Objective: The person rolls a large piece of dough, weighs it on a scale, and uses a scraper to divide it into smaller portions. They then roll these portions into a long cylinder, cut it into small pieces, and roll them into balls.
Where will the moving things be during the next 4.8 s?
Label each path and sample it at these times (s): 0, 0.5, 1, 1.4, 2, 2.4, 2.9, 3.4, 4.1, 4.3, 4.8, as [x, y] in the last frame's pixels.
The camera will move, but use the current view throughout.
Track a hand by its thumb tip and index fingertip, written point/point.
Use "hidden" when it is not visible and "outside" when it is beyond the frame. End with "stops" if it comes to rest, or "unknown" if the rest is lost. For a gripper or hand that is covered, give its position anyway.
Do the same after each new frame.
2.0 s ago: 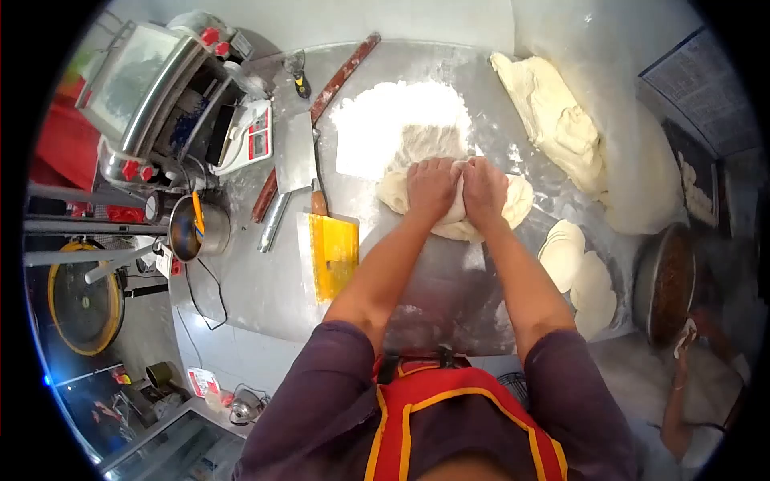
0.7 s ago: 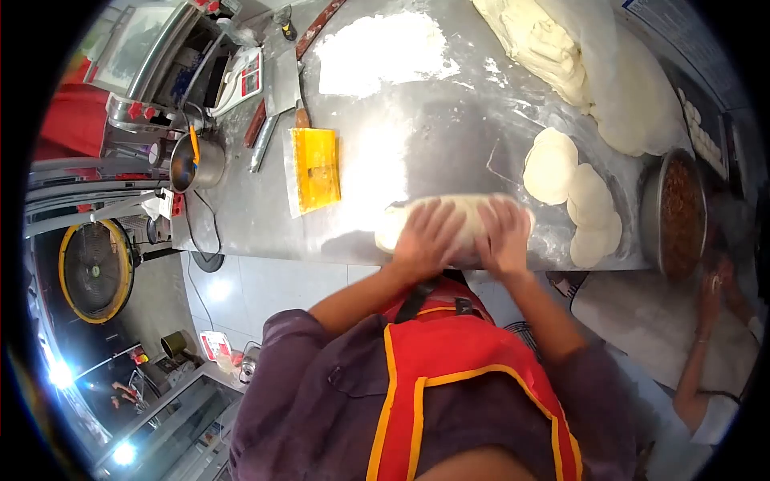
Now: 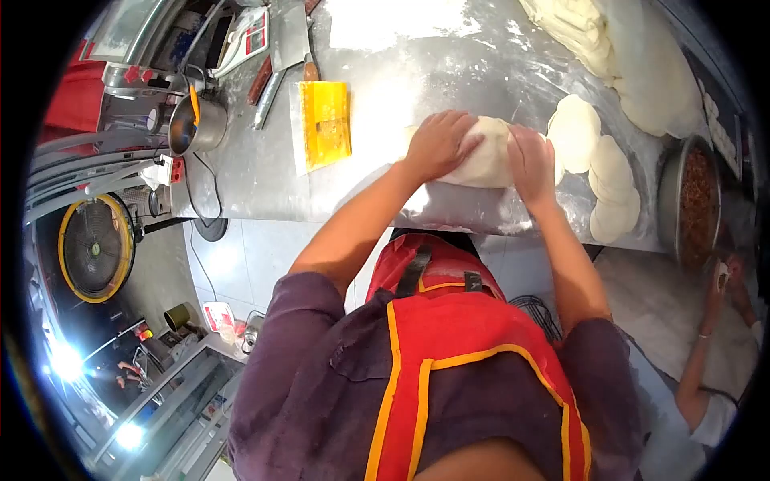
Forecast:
large dough log: [479, 152] [474, 151] [473, 148] [483, 151] [475, 103] [446, 71] [460, 110] [501, 116] [424, 95] stops
yellow dough scraper: [321, 124] [321, 124] [321, 124] [321, 124] [321, 124] [321, 124] [321, 124] [321, 124] [321, 124] [322, 118] [370, 118]
left hand: [476, 137]/[473, 119] [401, 168]/[388, 141] [398, 165]/[387, 139] [493, 178]/[498, 126] [483, 80]/[479, 76] [418, 27]/[419, 38] [489, 144]/[494, 118] [467, 147]/[465, 98] [346, 138]/[301, 131] [344, 156]/[303, 130] [328, 163]/[331, 152]
right hand: [510, 147]/[513, 126] [420, 256]/[406, 233] [520, 204]/[497, 191] [574, 145]/[593, 126] [545, 194]/[575, 196] [510, 122]/[531, 120] [481, 55]/[480, 35] [520, 118]/[548, 122] [509, 140]/[525, 121] [516, 152]/[530, 132] [452, 177]/[463, 130]

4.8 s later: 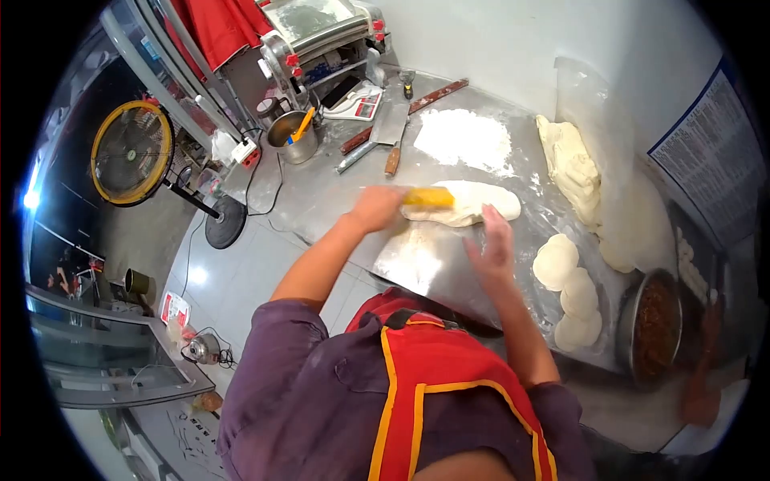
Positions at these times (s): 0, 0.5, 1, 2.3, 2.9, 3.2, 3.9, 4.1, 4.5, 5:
large dough log: [464, 203] [449, 204] [473, 202] hidden hidden hidden hidden hidden hidden hidden
yellow dough scraper: [427, 197] [462, 199] [439, 188] outside [206, 464] outside outside outside outside outside
left hand: [398, 205]/[402, 200] [421, 199]/[417, 176] [429, 202]/[424, 182] outside outside unknown
right hand: [473, 236]/[489, 207] [466, 209]/[480, 183] [441, 200]/[453, 168] outside [205, 464]/[194, 467] outside outside outside unknown

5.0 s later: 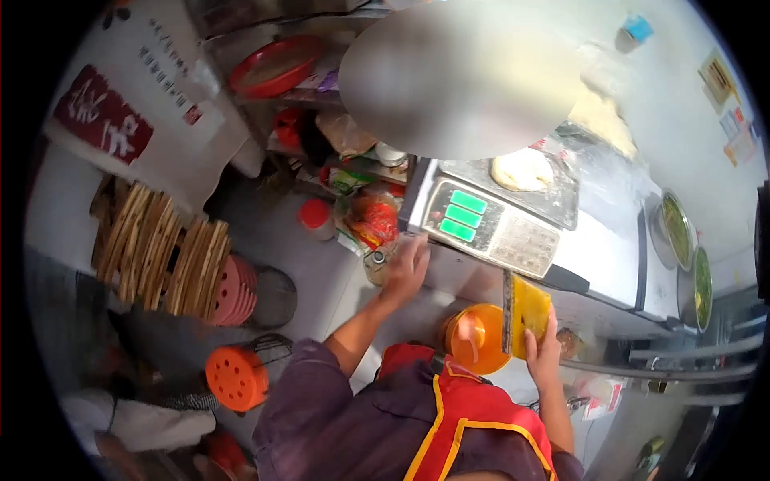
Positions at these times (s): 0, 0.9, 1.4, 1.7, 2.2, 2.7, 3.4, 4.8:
yellow dough scraper: [526, 315] outside outside outside hidden outside outside [545, 420]
left hand: [425, 259]/[422, 242] outside outside outside outside outside outside [593, 221]/[593, 195]
right hand: [530, 332]/[552, 303] outside outside outside unknown

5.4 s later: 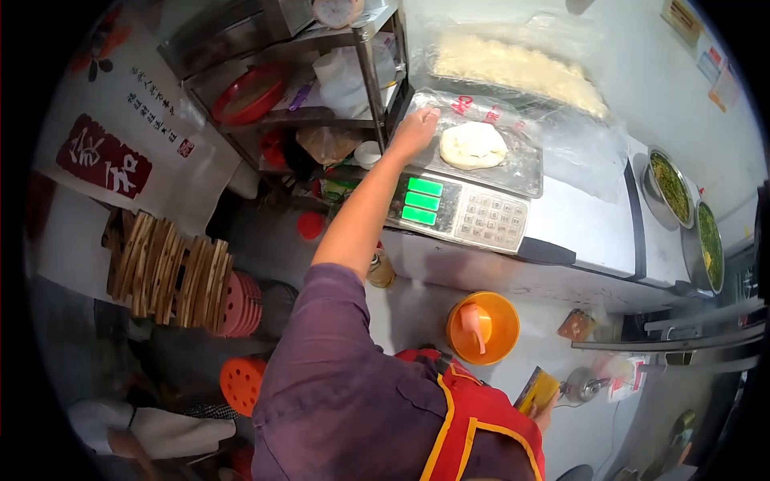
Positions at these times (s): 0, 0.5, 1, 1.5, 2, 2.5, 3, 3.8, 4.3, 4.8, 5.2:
yellow dough scraper: [537, 392] [539, 385] [534, 403] [494, 461] outside outside outside outside outside outside outside
rounded dough portion: [473, 146] [473, 146] [512, 112] [583, 239] outside outside outside stops
wedge-shaped dough portion: hidden hidden hidden hidden hidden hidden hidden outside outside outside [466, 345]
left hand: [438, 111]/[434, 114] [444, 129]/[431, 120] [511, 115]/[505, 94] [578, 251]/[588, 222] outside outside outside outside outside outside [446, 342]/[466, 334]
right hand: [536, 407]/[562, 390] [539, 399]/[563, 381] [528, 414]/[553, 415] [483, 466]/[502, 475] outside outside outside outside outside outside outside

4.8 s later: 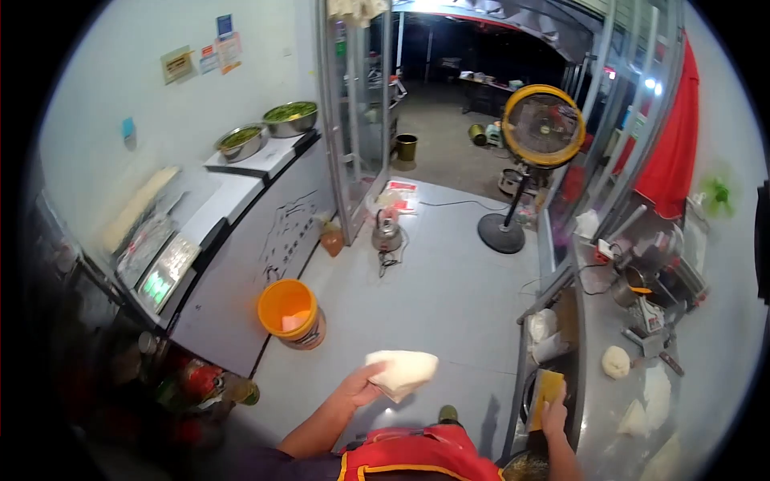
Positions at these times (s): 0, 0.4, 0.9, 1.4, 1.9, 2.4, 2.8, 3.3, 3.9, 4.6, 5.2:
yellow dough scraper: [545, 398] [472, 368] [376, 290] [336, 293] [286, 271] [282, 276] [322, 336] [446, 448] [613, 423] [649, 377] [639, 393]
wedge-shaped dough portion: [403, 372] [244, 328] [149, 259] [143, 245] stops
left hand: [386, 365]/[404, 359] [226, 332]/[237, 324] [140, 257]/[145, 258] [134, 240]/[134, 249] [122, 257]/[122, 259] [129, 244]/[128, 240] [220, 280]/[226, 273] [369, 350]/[379, 344] [571, 380]/[575, 378] [636, 384]/[640, 379] [597, 289]/[597, 289]
right hand: [548, 406]/[568, 384] [475, 369]/[478, 344] [381, 289]/[379, 270] [336, 296]/[341, 275] [289, 270]/[288, 250] [286, 276]/[285, 255] [324, 339]/[341, 318] [444, 455]/[472, 452] [610, 428]/[636, 430] [643, 384]/[663, 380] [641, 394]/[657, 391]

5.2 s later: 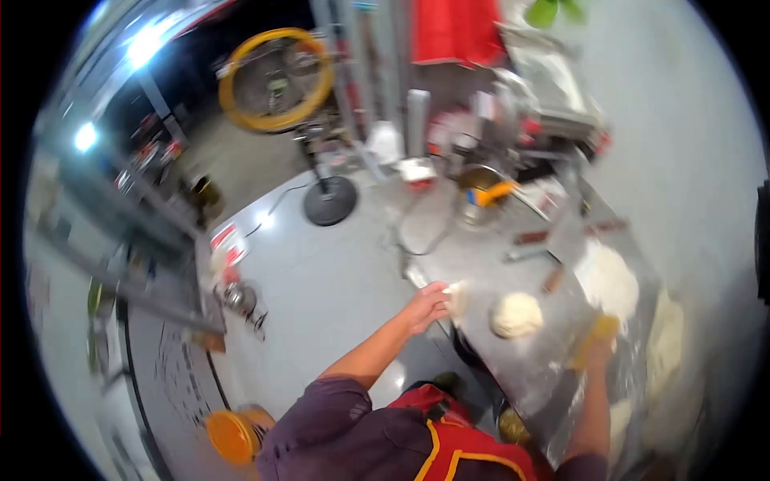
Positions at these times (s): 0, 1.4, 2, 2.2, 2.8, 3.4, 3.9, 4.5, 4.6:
yellow dough scraper: [594, 340] [197, 438] [192, 442] [193, 442] [188, 447] [191, 454] [165, 448] hidden hidden
right hand: [597, 340]/[618, 326] [198, 438]/[185, 418] [190, 443]/[180, 423] [192, 442]/[181, 423] [187, 446]/[174, 429] [190, 454]/[179, 437] [163, 446]/[151, 431] unknown

